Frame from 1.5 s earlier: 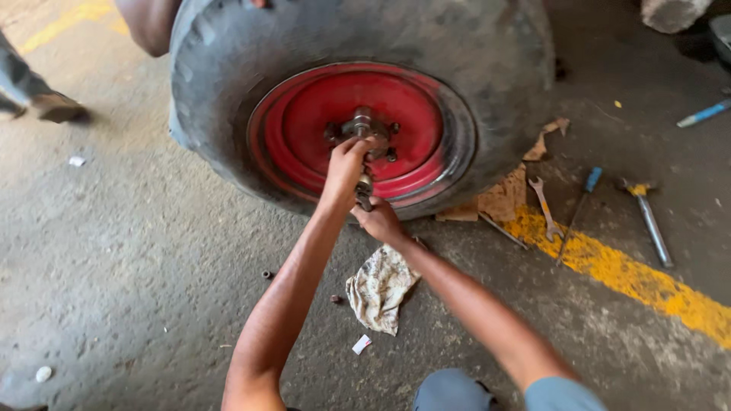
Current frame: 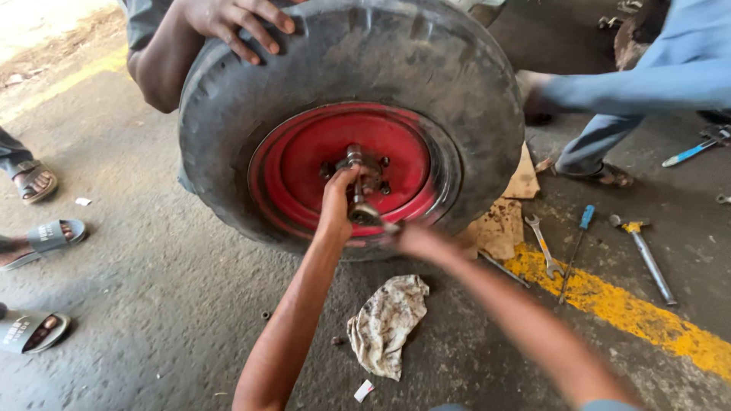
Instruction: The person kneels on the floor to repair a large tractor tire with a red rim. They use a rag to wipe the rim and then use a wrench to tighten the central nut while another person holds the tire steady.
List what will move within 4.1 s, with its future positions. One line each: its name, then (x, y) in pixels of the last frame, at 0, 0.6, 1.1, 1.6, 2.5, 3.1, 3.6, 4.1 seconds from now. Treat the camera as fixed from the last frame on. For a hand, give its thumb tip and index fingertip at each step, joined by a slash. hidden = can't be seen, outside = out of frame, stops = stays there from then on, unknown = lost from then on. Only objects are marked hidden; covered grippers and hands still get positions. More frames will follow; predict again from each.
ratchet socket wrench with black grip: (370, 217) (369, 222) (369, 214) (366, 213) (444, 320) (458, 329) (458, 329) hidden
red oil can with long spout: hidden hidden hidden (7, 235) (214, 225) (345, 286) (395, 280) hidden
left hand: (352, 171)/(362, 172) (341, 176)/(354, 181) (353, 165)/(361, 171) (350, 196)/(356, 193) (265, 196)/(261, 189) (343, 236)/(339, 238) (386, 243)/(385, 251) (512, 378)/(474, 363)
right hand: (376, 239)/(381, 230) (393, 233)/(395, 224) (385, 230)/(392, 225) (397, 234)/(394, 224) (473, 329)/(473, 315) (369, 294)/(370, 297) (397, 297)/(392, 293) (527, 311)/(527, 322)

